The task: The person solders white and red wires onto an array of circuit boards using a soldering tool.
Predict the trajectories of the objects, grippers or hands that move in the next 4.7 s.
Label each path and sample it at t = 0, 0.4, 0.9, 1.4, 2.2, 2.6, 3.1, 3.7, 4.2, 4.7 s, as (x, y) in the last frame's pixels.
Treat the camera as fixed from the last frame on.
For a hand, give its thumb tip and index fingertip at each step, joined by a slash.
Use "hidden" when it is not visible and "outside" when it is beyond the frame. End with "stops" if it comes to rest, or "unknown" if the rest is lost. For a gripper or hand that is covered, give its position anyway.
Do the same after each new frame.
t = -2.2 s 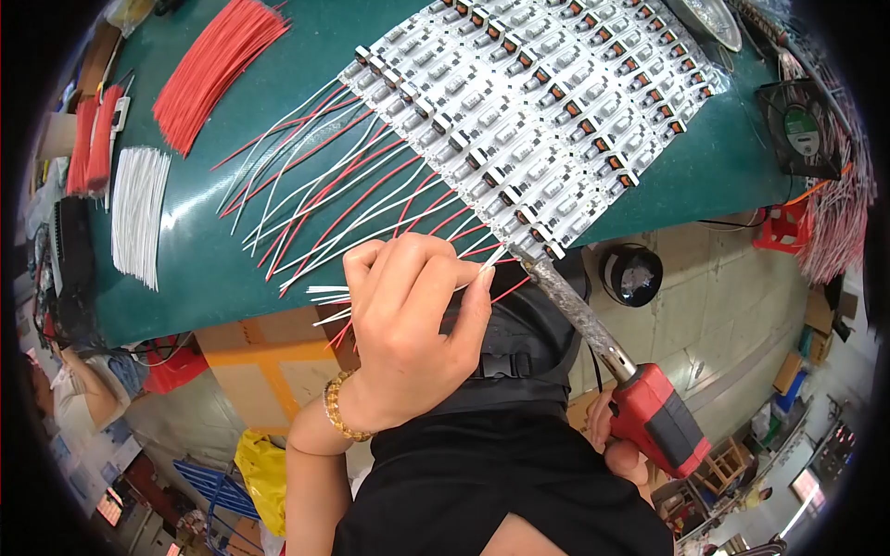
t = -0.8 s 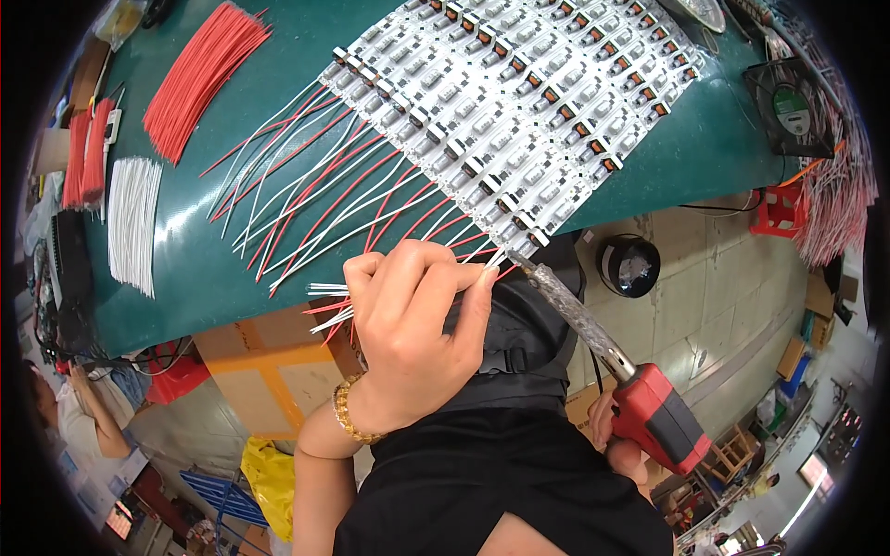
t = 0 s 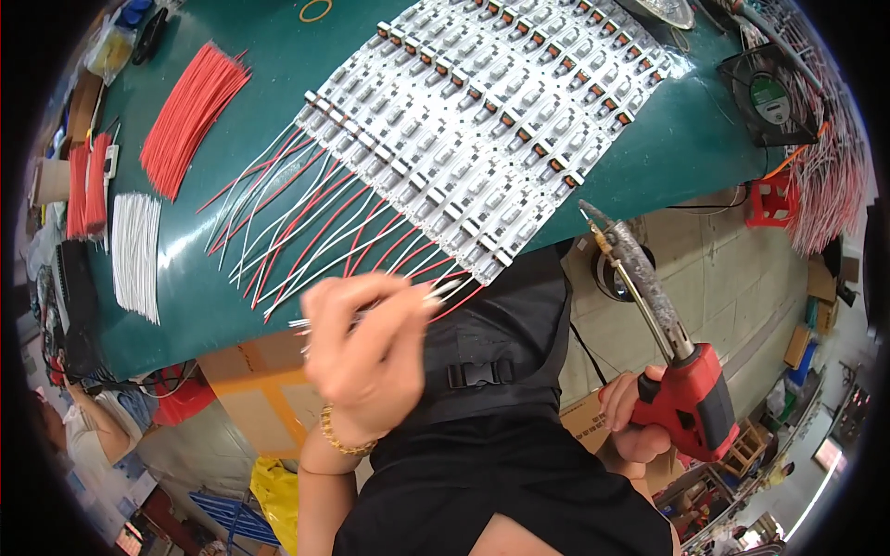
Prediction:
red and black soldering gun: (684, 378) (704, 357) (675, 369) (679, 381) (664, 356) (672, 369) (673, 341) (678, 336) (720, 272) (690, 261)
small bunch of white wires: (434, 293) (341, 327) (370, 317) (372, 319) (357, 321) (353, 325) (348, 319) (354, 316) (389, 298) (389, 298)
bunch of white wires: hidden hidden hidden hidden hidden hidden hidden hidden (135, 246) (153, 232)
left hand: (420, 299)/(420, 291) (496, 218)/(492, 220) (514, 231)/(507, 222) (516, 228)/(512, 218) (496, 216)/(497, 210) (492, 217)/(497, 210) (487, 205)/(490, 202) (492, 203)/(495, 199) (188, 219)/(172, 200) (161, 249)/(156, 234)
right hand: (664, 455)/(642, 349) (682, 434)/(659, 336) (666, 451)/(637, 356) (618, 454)/(626, 408) (639, 419)/(623, 403) (611, 423)/(619, 405) (664, 428)/(624, 397) (677, 430)/(648, 331) (722, 359)/(682, 268) (701, 348)/(656, 266)

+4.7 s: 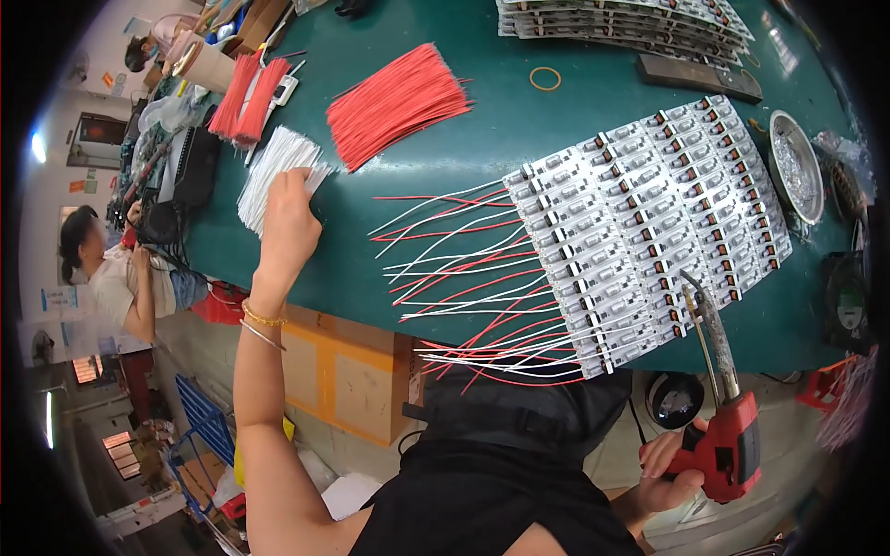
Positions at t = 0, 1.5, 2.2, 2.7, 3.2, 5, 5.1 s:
red and black soldering gun: (729, 417) (680, 463) (700, 452) (685, 450) (687, 446) (697, 434) (696, 435)
bunch of white wires: (309, 178) (619, 292) (615, 278) (620, 276) (613, 274) (608, 258) (607, 258)
left hand: (306, 194)/(307, 178) (609, 299)/(606, 294) (606, 287)/(603, 282) (610, 286)/(608, 277) (610, 283)/(603, 279) (599, 270)/(595, 263) (600, 271)/(595, 262)
right hand: (703, 486)/(704, 409) (624, 517)/(626, 489) (660, 527)/(660, 439) (625, 490)/(636, 485) (618, 468)/(631, 456) (643, 495)/(657, 439) (638, 486)/(650, 448)

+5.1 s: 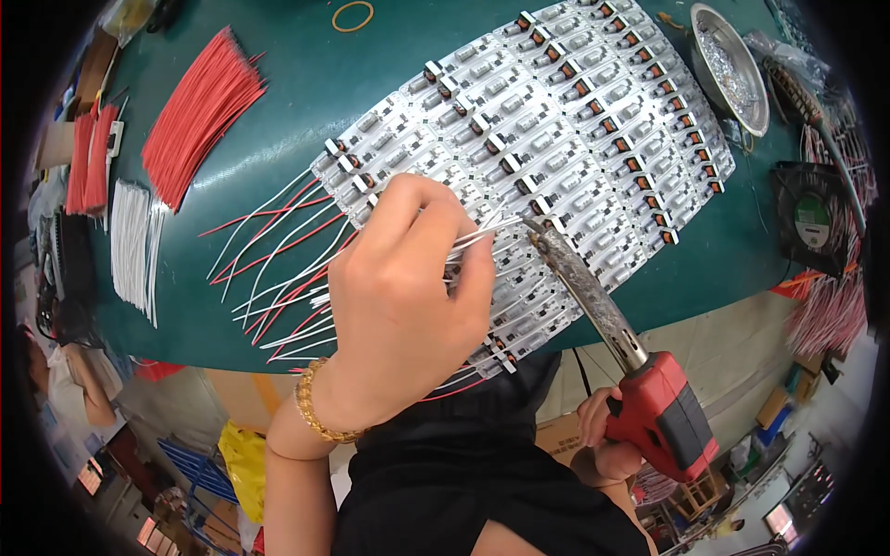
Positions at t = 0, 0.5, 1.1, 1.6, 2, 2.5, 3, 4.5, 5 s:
red and black soldering gun: (649, 385) (651, 394) (669, 376) (654, 368) (662, 378) (660, 357) (649, 347) (649, 329) (680, 376)
bunch of white wires: (463, 242) (474, 240) (424, 202) (463, 211) (465, 208) (430, 198) (434, 192) (424, 177) (429, 174)
left hand: (471, 244)/(459, 238) (477, 241)/(464, 231) (452, 205)/(434, 203) (462, 213)/(454, 208) (460, 212)/(454, 207) (438, 193)/(443, 173) (445, 198)/(434, 188) (429, 180)/(416, 174) (432, 181)/(416, 176)
right hand: (595, 453)/(599, 406) (581, 461)/(593, 435) (637, 471)/(627, 354) (583, 435)/(591, 400) (592, 453)/(604, 384) (648, 440)/(614, 349) (588, 412)/(589, 378) (587, 399)/(590, 353) (620, 451)/(622, 361)

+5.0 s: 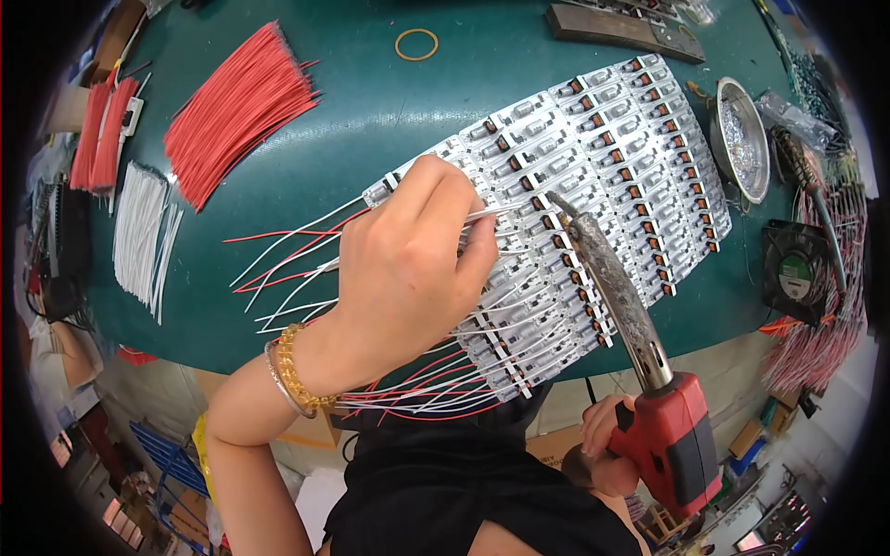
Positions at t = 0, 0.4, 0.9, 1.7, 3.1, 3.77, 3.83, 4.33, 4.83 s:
red and black soldering gun: (665, 406) (651, 357) (637, 341) (684, 352) (635, 317) (665, 324) (664, 325) (633, 293) (633, 298)
bunch of white wires: (473, 215) (456, 208) (460, 210) (430, 214) (457, 193) (446, 190) (444, 181) (464, 164) (466, 164)
left hand: (473, 222)/(462, 217) (470, 210)/(459, 204) (455, 210)/(454, 202) (449, 175)/(434, 176) (458, 191)/(449, 187) (460, 185)/(452, 183) (457, 179)/(451, 175) (452, 164)/(443, 162) (452, 164)/(443, 162)
right hand: (610, 468)/(614, 390) (624, 457)/(615, 349) (585, 434)/(604, 359) (641, 450)/(648, 358) (592, 423)/(613, 338) (624, 435)/(626, 325) (623, 435)/(625, 323) (602, 410)/(614, 324) (613, 418)/(613, 315)

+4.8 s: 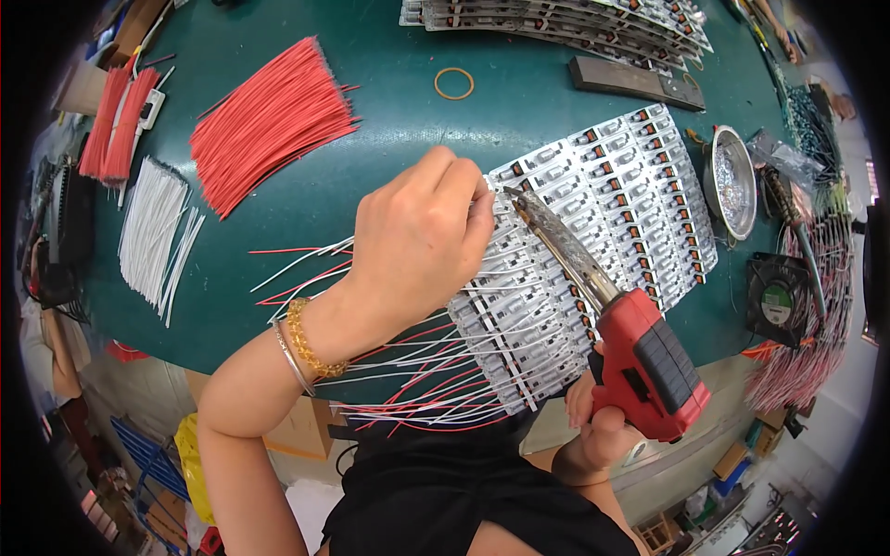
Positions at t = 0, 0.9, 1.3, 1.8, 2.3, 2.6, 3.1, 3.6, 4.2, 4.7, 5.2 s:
red and black soldering gun: (629, 324) (632, 322) (651, 333) (641, 292) (637, 295) (642, 305) (674, 352) (668, 354) (642, 314) (628, 320) (639, 327)
bunch of white wires: (489, 199) (491, 196) (491, 194) (472, 181) (481, 183) (484, 182) hidden hidden hidden hidden hidden
bunch of red wires: hidden hidden hidden hidden hidden hidden (291, 119) (320, 110) (441, 171) (447, 185) (445, 184)
left hand: (476, 198)/(470, 196) (486, 196)/(476, 196) (487, 197)/(474, 198) (473, 181)/(459, 180) (473, 177)/(457, 180) (475, 177)/(458, 180) (316, 121)/(304, 105) (329, 117)/(322, 116) (469, 186)/(443, 181) stops
right hand: (611, 427)/(609, 338) (613, 421)/(613, 336) (618, 427)/(628, 341) (627, 396)/(618, 322) (610, 398)/(617, 327) (605, 407)/(623, 331) (646, 446)/(641, 346) (642, 446)/(632, 350) (633, 418)/(610, 329) (596, 413)/(609, 354) (623, 424)/(609, 341)

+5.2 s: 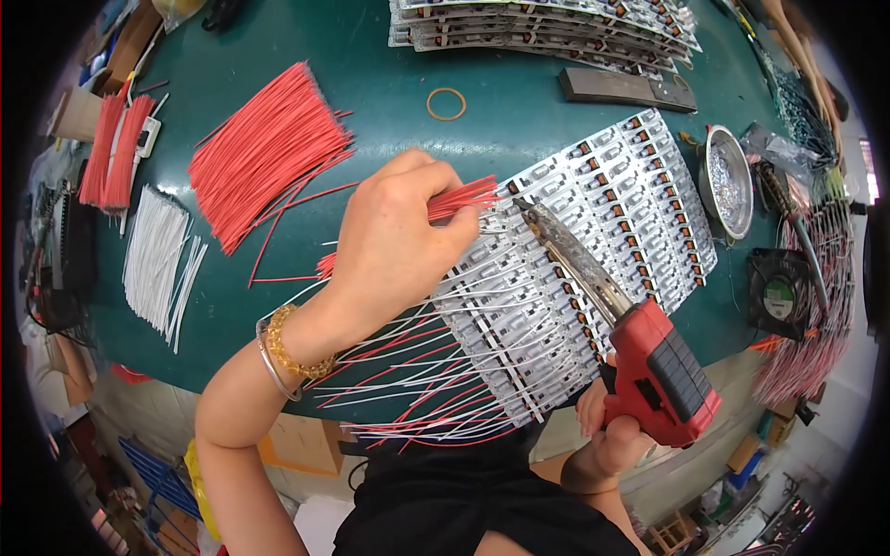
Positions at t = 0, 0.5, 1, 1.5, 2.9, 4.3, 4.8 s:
red and black soldering gun: (641, 334) (664, 363) (639, 345) (648, 357) (638, 359) (639, 382) (630, 384)
bunch of red wires: (442, 204) (459, 218) (456, 219) (457, 216) (475, 242) (475, 259) (473, 259)
left hand: (465, 207)/(446, 204) (488, 226)/(467, 219) (473, 226)/(461, 220) (472, 226)/(461, 217) (474, 246)/(470, 240) (479, 270)/(475, 258) (479, 269)/(475, 254)
right hand: (629, 430)/(612, 349) (645, 454)/(626, 360) (625, 434)/(604, 362) (611, 439)/(626, 369) (620, 445)/(602, 380) (622, 469)/(607, 383) (583, 443)/(597, 399)

